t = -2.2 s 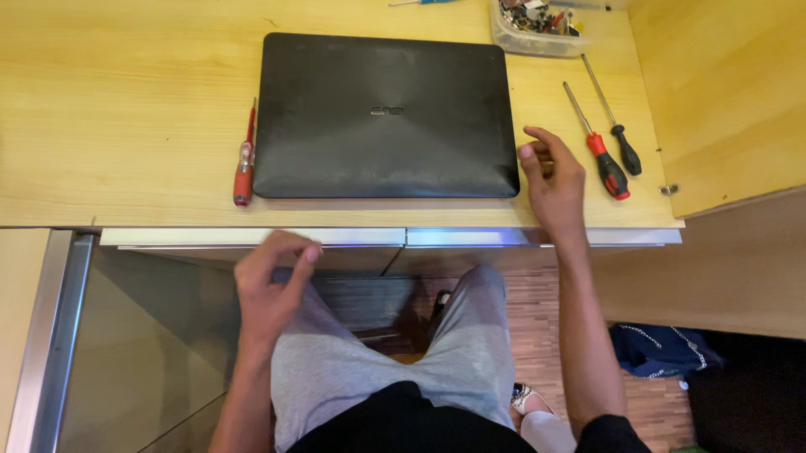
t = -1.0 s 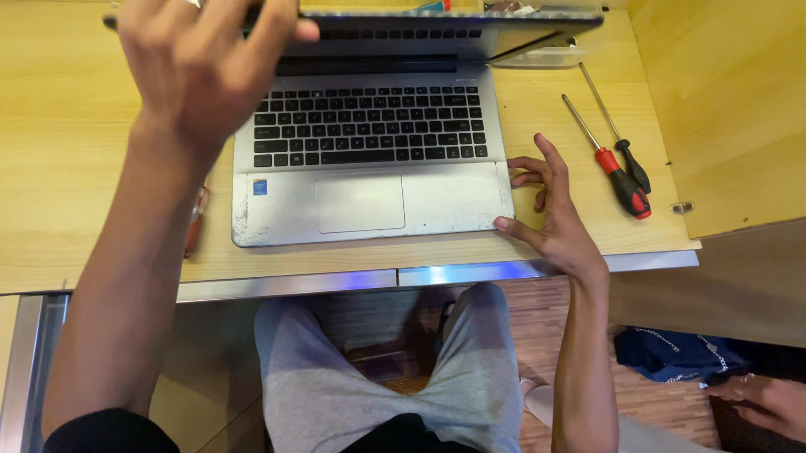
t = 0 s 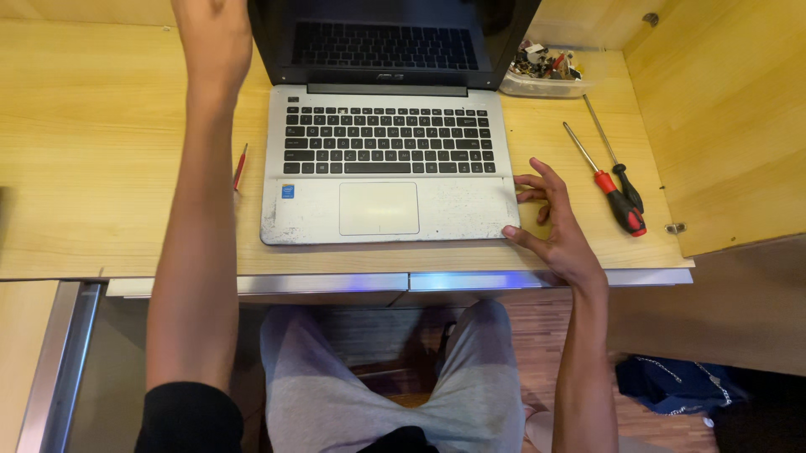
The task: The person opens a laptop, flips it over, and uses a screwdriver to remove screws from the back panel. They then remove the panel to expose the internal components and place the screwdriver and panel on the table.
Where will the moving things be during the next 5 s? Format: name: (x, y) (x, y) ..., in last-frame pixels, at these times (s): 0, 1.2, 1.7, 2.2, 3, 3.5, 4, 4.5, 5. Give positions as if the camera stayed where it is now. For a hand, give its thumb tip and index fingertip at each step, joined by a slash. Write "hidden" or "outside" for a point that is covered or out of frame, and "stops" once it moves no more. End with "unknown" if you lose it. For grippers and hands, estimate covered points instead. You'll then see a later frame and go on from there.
black and silver ASUS laptop: (390, 123) (394, 118) (391, 93) (394, 100) (393, 108) (395, 118) (399, 116) (405, 134) (409, 173)
right hand: (505, 233)/(533, 164) (500, 209)/(525, 155) (499, 209)/(525, 151) (500, 206)/(524, 151) (500, 214)/(515, 165) (514, 194)/(519, 167) (503, 202)/(517, 163) (528, 187)/(553, 146) (581, 178)/(544, 169)

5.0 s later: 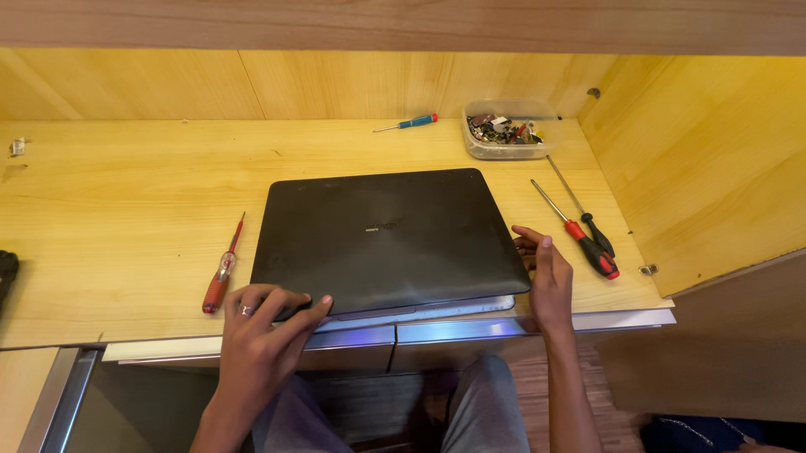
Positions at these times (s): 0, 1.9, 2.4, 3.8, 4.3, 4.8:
black and silver ASUS laptop: (388, 245) (520, 181) (302, 216) (390, 246) (398, 245) (398, 245)
red tester screwdriver with translucent handle: (225, 266) (225, 266) (225, 266) (225, 266) (215, 260) (225, 244)
left hand: (322, 312)/(328, 304) (414, 251)/(436, 211) (208, 174)/(252, 184) (250, 253)/(218, 231) (228, 255)/(220, 253) (212, 249)/(222, 254)
right hand: (547, 238)/(514, 230) (649, 166)/(658, 151) (325, 328)/(307, 261) (490, 251)/(498, 220) (539, 237)/(541, 222) (576, 237)/(585, 218)

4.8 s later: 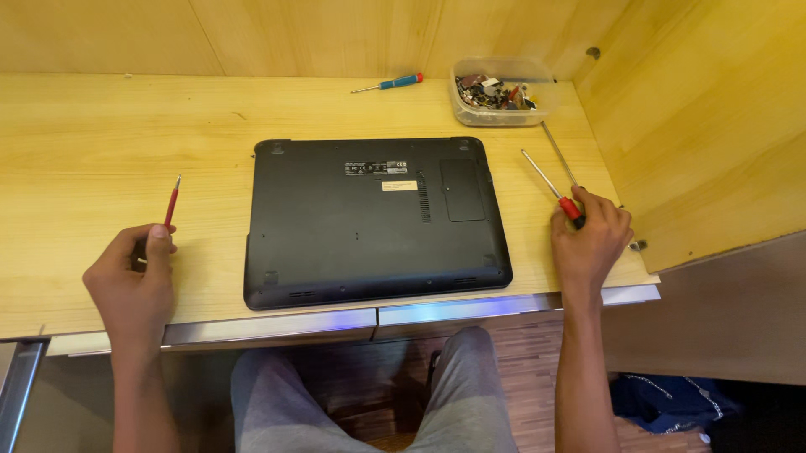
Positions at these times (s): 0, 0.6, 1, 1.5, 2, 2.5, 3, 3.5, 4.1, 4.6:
black and silver ASUS laptop: (375, 221) (375, 221) (375, 221) (375, 221) (375, 221) (375, 221) (376, 214) (377, 194) (378, 198) (385, 198)
red tester screwdriver with translucent handle: (165, 226) (188, 253) (312, 323) (373, 375) (394, 392) (213, 264) (199, 198) (152, 230) (153, 238) (137, 250)
screwdriver with thick red and black handle: (570, 209) (572, 213) (546, 214) (578, 229) stops
left hand: (157, 229)/(171, 234) (186, 261)/(189, 258) (333, 317)/(329, 311) (373, 383)/(380, 377) (383, 405)/(383, 391) (205, 278)/(228, 291) (239, 210)/(231, 223) (233, 221)/(204, 248) (229, 225)/(205, 257) (215, 233)/(194, 262)
right hand: (564, 210)/(574, 190) (558, 197)/(559, 195) (538, 202)/(545, 197) (495, 292)/(475, 279) (441, 363)/(435, 357) (508, 225)/(516, 196) (457, 202)/(485, 146) (495, 202)/(545, 162) (508, 208)/(553, 182) (514, 212)/(553, 189)

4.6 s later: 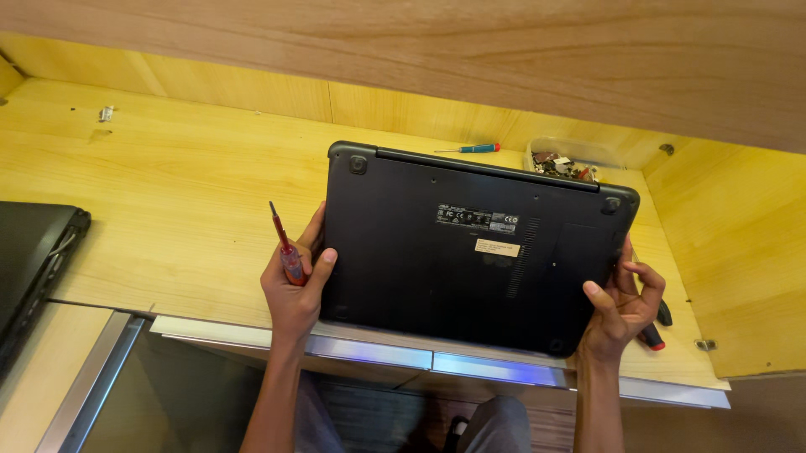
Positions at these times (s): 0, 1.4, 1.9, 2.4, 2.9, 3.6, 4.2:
black and silver ASUS laptop: (472, 249) (434, 253) (427, 272) (434, 270) (434, 270) (427, 270) (427, 270)
red tester screwdriver with translucent handle: (288, 254) (290, 237) (322, 236) (338, 234) (382, 239) (443, 206) (509, 198)
left hand: (330, 252)/(308, 273) (326, 238)/(311, 262) (331, 255)/(322, 266) (341, 252)/(338, 253) (372, 247)/(370, 253) (430, 183)/(433, 181) (525, 187)/(516, 158)
right hand: (587, 285)/(630, 270) (573, 285)/(602, 255) (532, 271)/(556, 228) (533, 271)/(553, 233) (531, 268)/(539, 251) (547, 257)/(543, 250) (531, 266)/(536, 248)

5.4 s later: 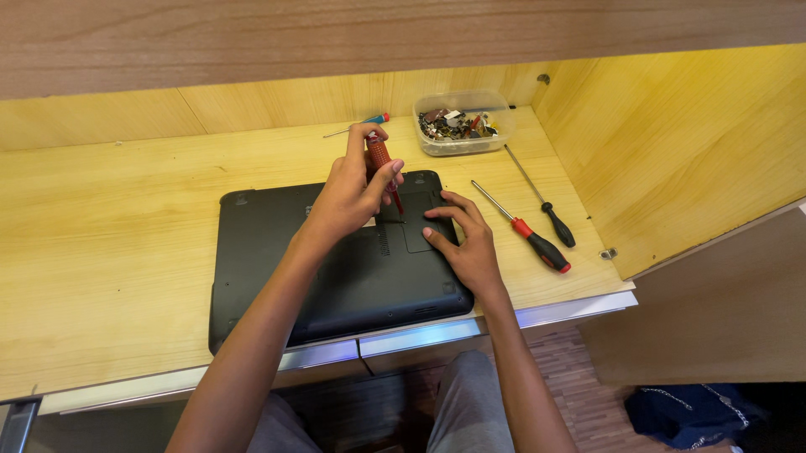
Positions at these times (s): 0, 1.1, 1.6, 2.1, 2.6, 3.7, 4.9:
red tester screwdriver with translucent handle: (385, 172) (408, 208) (407, 202) (408, 206) (407, 211) (408, 203) (415, 209)
left hand: (398, 163)/(387, 141) (417, 185)/(438, 155) (423, 171)/(420, 149) (417, 181)/(404, 184) (401, 197)/(407, 176) (432, 157)/(412, 149) (427, 172)/(445, 147)

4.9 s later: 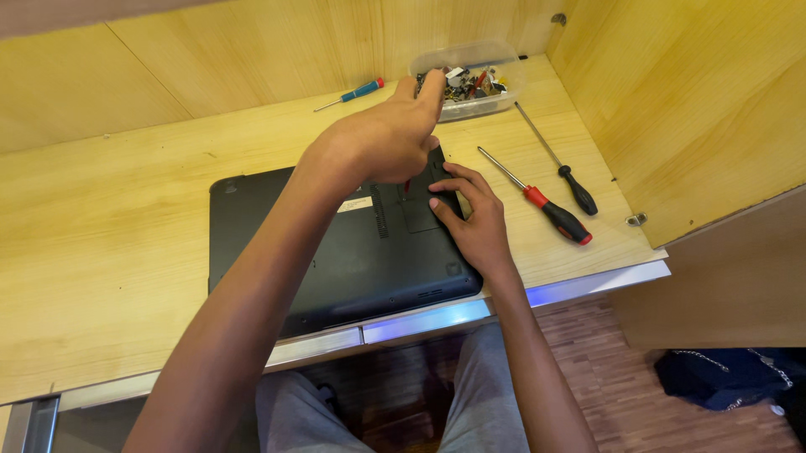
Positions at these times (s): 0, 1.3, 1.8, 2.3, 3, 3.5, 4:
left hand: (417, 143)/(437, 112) (425, 154)/(399, 110) (416, 149)/(388, 146) (411, 160)/(382, 140) (417, 156)/(401, 113) (420, 171)/(419, 134) (407, 176)/(418, 133)

